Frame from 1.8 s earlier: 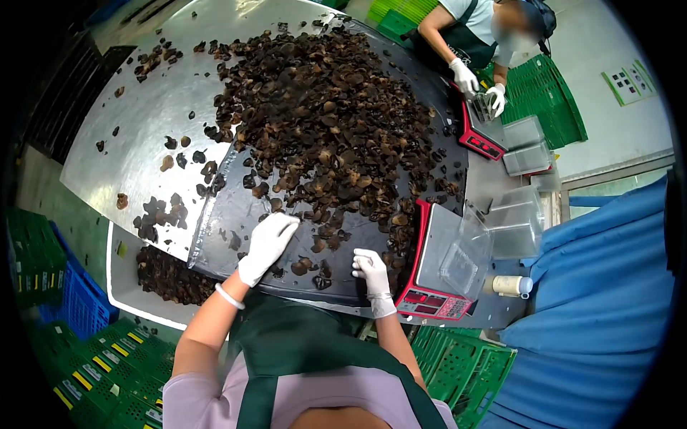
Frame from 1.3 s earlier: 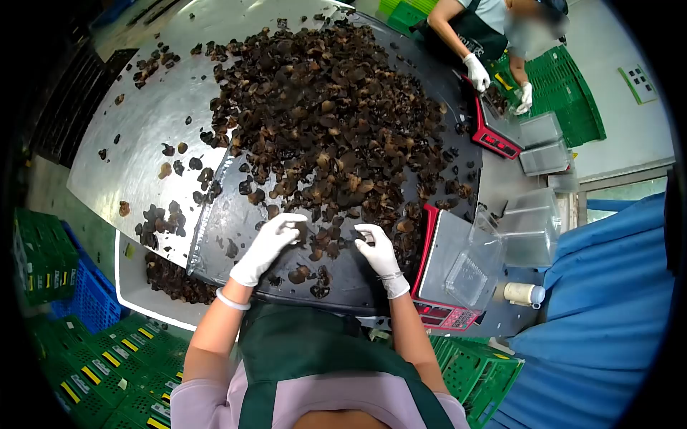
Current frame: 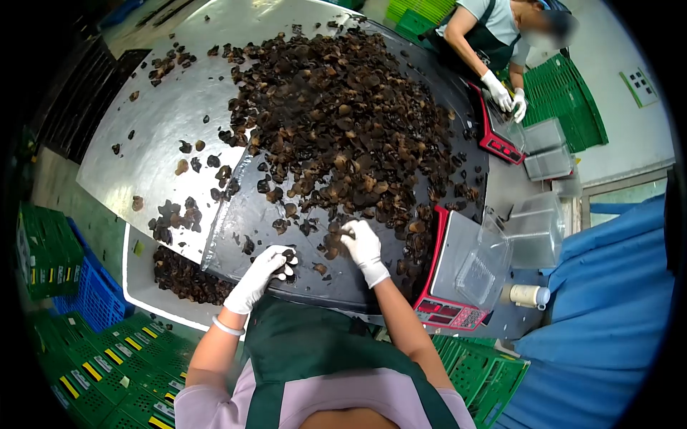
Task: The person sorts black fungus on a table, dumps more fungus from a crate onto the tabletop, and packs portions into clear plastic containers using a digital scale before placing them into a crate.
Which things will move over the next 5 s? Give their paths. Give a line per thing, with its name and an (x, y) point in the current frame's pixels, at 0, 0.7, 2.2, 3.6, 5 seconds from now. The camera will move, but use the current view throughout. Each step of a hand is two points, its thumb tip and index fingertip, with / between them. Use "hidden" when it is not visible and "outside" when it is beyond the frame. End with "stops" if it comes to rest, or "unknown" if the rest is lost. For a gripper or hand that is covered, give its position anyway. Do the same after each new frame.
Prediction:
handful of black fungus: (347, 234) (376, 281) (476, 283) stops
left hand: (285, 259)/(293, 254) (367, 311)/(373, 285) (259, 243)/(258, 226) (271, 222)/(267, 205) (347, 262)/(356, 242)
right hand: (341, 239)/(346, 229) (393, 266)/(370, 260) (321, 275)/(318, 245) (376, 174)/(374, 167) (403, 258)/(398, 249)

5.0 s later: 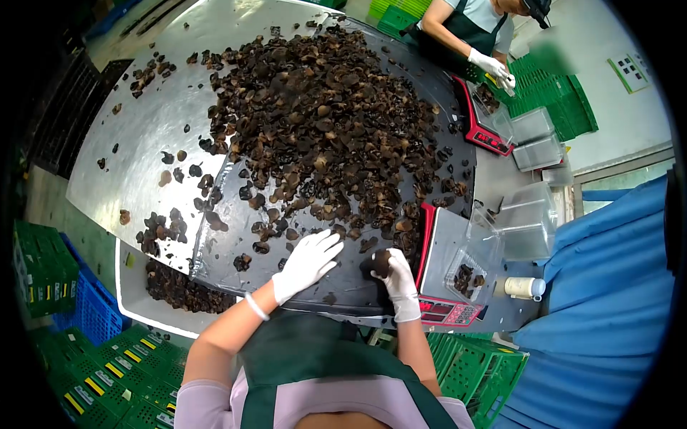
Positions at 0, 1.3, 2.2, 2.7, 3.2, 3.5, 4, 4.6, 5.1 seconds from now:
handful of black fungus: (380, 263) (354, 241) (328, 255) (467, 276) stops
left hand: (333, 265)/(341, 245) (310, 193)/(310, 175) (317, 248)/(319, 240) (279, 241)/(280, 230) (343, 293)/(355, 274) (281, 293)/(289, 278) (282, 250)/(281, 238) (286, 265)/(285, 251) (276, 264)/(273, 252)
right hand: (390, 259)/(384, 249) (342, 244)/(343, 240) (341, 243)/(323, 235) (479, 269)/(483, 263) (415, 249)/(421, 236) (356, 240)/(362, 222) (359, 242)/(356, 236) (339, 265)/(343, 249) (315, 261)/(316, 252)

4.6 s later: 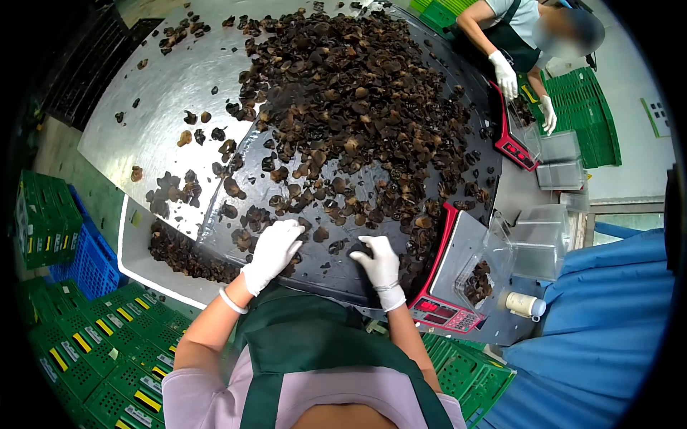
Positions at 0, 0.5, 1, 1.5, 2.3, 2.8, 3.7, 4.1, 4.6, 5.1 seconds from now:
left hand: (300, 244)/(302, 230) (290, 242)/(290, 229) (286, 244)/(282, 240) (305, 215)/(310, 197) (374, 282)/(392, 269) (286, 210)/(292, 199) (304, 230)/(302, 223) (341, 246)/(345, 235) (335, 273)/(342, 256) (315, 227)/(320, 228)
right hand: (354, 253)/(361, 237) (330, 244)/(333, 235) (324, 243)/(321, 234) (322, 203)/(324, 185) (454, 225)/(469, 210) (409, 196)/(403, 186) (398, 243)/(399, 238) (370, 251)/(366, 241) (371, 269)/(380, 260) (372, 282)/(383, 273)

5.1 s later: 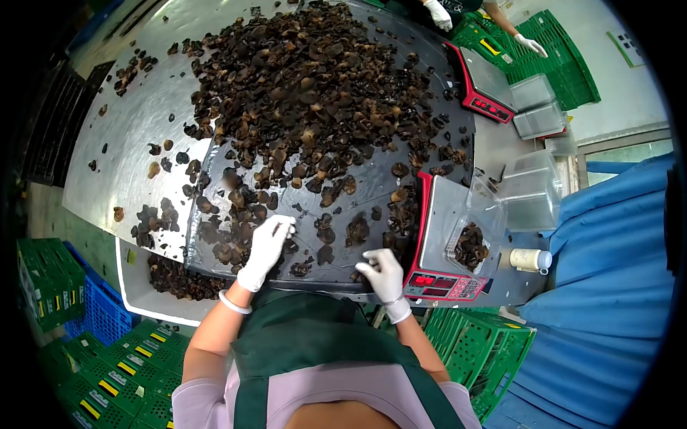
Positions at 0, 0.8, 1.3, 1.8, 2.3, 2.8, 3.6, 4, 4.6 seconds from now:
few pieces of black fungus: hidden (330, 245) (400, 255) hidden hidden hidden hidden hidden hidden
handful of black fungus: hidden hidden hidden hidden hidden (314, 249) (323, 239) (250, 231) (284, 229)
left hand: (287, 225)/(293, 225) (297, 245)/(307, 239) (246, 240)/(254, 231) (246, 273)/(241, 268) (252, 278)/(247, 268) (227, 271)/(234, 272) (284, 289)/(287, 274) (223, 279)/(223, 274) (241, 246)/(235, 231)
right hand: (357, 267)/(366, 256) (336, 249)/(328, 241) (403, 246)/(406, 236) (409, 240)/(415, 228) (286, 250)/(281, 242) (309, 251)/(303, 245) (327, 224)/(314, 227) (244, 241)/(241, 224) (277, 214)/(270, 210)

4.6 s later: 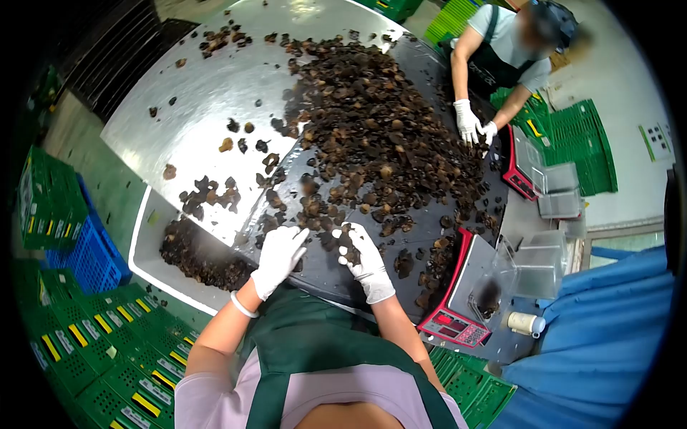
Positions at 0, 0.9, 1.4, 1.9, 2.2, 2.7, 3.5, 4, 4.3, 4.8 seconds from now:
handful of black fungus: (348, 246) (488, 296) (489, 298) (489, 298) (489, 298) (489, 298) (489, 298) hidden hidden hidden
bunch of black fungus scraps: (274, 220) (274, 220) (274, 220) (254, 217) (209, 244) (197, 254) stops
left hand: (304, 249)/(306, 233) (388, 299)/(396, 288) (263, 166)/(261, 150) (256, 184)/(258, 177) (199, 208)/(200, 205) (188, 285)/(192, 281) (298, 139)/(292, 113) (369, 95)/(354, 72) (386, 112)/(376, 94) (390, 154)/(379, 135)
right hand: (352, 231)/(344, 225) (498, 289)/(501, 288) (374, 257)/(400, 235) (253, 213)/(265, 190) (200, 238)/(201, 226) (259, 295)/(251, 256) (426, 210)/(433, 194) (413, 107)/(432, 85) (399, 114)/(405, 97) (390, 159)/(397, 138)

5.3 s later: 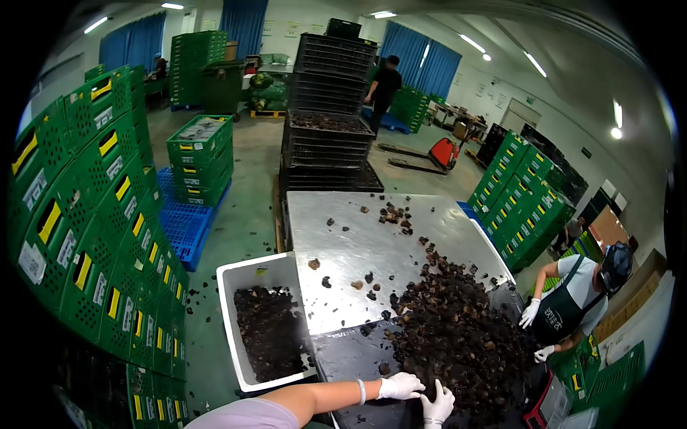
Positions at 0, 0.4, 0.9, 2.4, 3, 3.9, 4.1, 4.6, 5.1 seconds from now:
left hand: (417, 397)/(423, 389) (269, 346)/(275, 348) (152, 286)/(153, 284) (252, 127)/(254, 126) (299, 115)/(299, 117) stops
right hand: (420, 399)/(438, 383) (347, 368)/(355, 363) (220, 298)/(224, 297) (289, 155)/(292, 160) (348, 128)/(362, 127) (302, 123)/(309, 118) (296, 120)/(304, 112) (320, 127)/(334, 121) (301, 123)/(307, 114)

